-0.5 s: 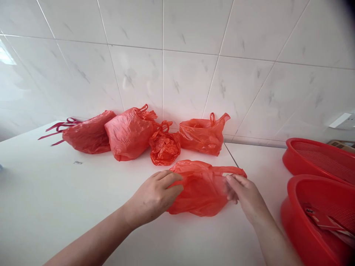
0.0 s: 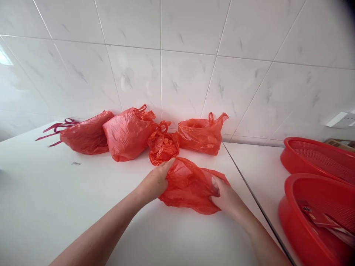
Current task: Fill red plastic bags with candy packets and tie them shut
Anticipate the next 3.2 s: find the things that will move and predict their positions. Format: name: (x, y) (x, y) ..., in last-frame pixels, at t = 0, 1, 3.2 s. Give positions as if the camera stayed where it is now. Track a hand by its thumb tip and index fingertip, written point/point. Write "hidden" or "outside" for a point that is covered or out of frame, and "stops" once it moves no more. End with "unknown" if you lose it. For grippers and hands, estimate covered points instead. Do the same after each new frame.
red plastic bag: (191, 186) (198, 195) (200, 189)
handful of red candy packets: (323, 222) (323, 222) (345, 196)
left hand: (162, 180)/(176, 159) (167, 192)/(177, 166) (176, 183)/(172, 176)
right hand: (212, 197)/(208, 176) (228, 172)/(210, 179) (333, 198)/(333, 194)

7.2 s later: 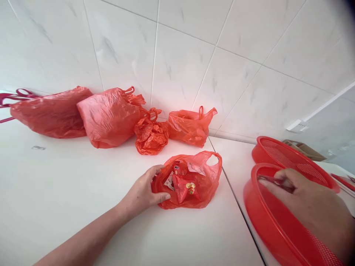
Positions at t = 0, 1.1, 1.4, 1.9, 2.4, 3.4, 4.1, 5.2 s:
red plastic bag: (189, 181) (190, 168) (189, 178) (183, 196) (199, 194) (195, 189) (190, 181) (178, 172)
left hand: (168, 194)/(167, 169) (145, 124)/(150, 125) (157, 126)/(156, 119) (180, 144)/(179, 137) (194, 148)/(195, 124) (181, 151)/(181, 155) (176, 145)/(176, 150) (156, 177)/(173, 168)

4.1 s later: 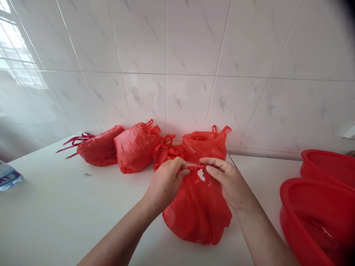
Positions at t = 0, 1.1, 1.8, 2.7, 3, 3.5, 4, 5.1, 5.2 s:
red plastic bag: (197, 208) (191, 198) (70, 205) stops
red plastic bag: hidden hidden hidden (211, 200) (209, 220) (212, 213) (204, 224) (196, 208) (197, 214)
bundle of crumpled red plastic bags: (166, 154) (166, 154) (166, 160) (173, 155) (177, 162) stops
left hand: (186, 170)/(187, 174) (172, 203)/(188, 193) (134, 195)/(144, 174) (165, 162)/(162, 158) (163, 176)/(164, 157) (166, 191)/(173, 195) (161, 211)/(166, 218) (163, 206)/(177, 194) (158, 210)/(175, 199)
right hand: (207, 165)/(202, 160) (216, 173)/(215, 177) (175, 169)/(173, 162) (245, 195)/(244, 199) (254, 221)/(245, 213) (251, 241)/(251, 246) (207, 225)/(203, 211) (225, 243)/(228, 248) (231, 237)/(228, 243)

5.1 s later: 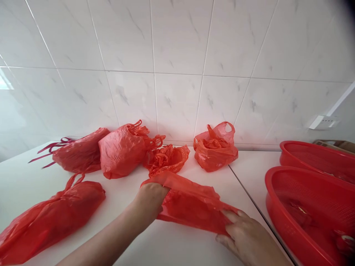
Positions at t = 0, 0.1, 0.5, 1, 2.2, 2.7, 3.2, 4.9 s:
red and white candy packets: (345, 242) (345, 242) (345, 242) (345, 242) hidden (291, 213) (295, 186) (198, 200)
small wrapped candy: hidden hidden hidden hidden hidden hidden (314, 236) (295, 199)
left hand: (159, 208)/(173, 194) (154, 213)/(171, 199) (168, 238)/(187, 218) (164, 212)/(172, 187) (165, 199)/(163, 185) (167, 198)/(162, 182) (170, 201)/(165, 183) (170, 208)/(168, 183)
right hand: (221, 236)/(224, 240) (226, 228)/(224, 234) (210, 196)/(214, 181) (214, 190)/(216, 188) outside (295, 232)/(274, 196) (294, 186)/(287, 181) (286, 192)/(295, 196)

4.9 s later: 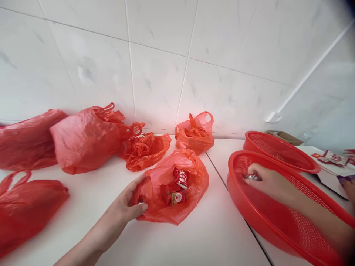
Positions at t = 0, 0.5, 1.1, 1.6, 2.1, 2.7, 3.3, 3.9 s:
red plastic bag: (173, 188) (167, 192) (169, 193) (169, 185) (166, 182) (172, 186) (177, 184) (176, 185)
left hand: (150, 199)/(147, 174) (148, 204)/(146, 171) (121, 201)/(130, 176) (129, 150)/(126, 143) (143, 141)/(142, 128) (169, 166)/(176, 157) (161, 159)/(160, 163) (161, 164)/(161, 169)
right hand: (247, 171)/(252, 174) (187, 169)/(191, 163) (199, 174)/(200, 177) (203, 162)/(202, 161) (207, 125)/(194, 127) (170, 143)/(175, 160) (176, 162)/(167, 150) (178, 148)/(171, 146)

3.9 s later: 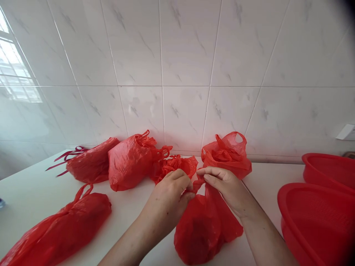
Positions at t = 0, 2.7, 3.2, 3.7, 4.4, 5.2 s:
red plastic bag: (205, 225) (77, 217) stops
bundle of crumpled red plastic bags: (175, 166) (179, 175) (183, 172) (201, 184) (179, 179) (189, 164)
red plastic bag: hidden hidden hidden hidden (228, 172) (239, 182)
left hand: (188, 192)/(188, 199) (170, 172)/(174, 162) (171, 156)/(166, 157) (194, 174)/(196, 167) (171, 159)/(167, 154) (210, 189)/(212, 176)

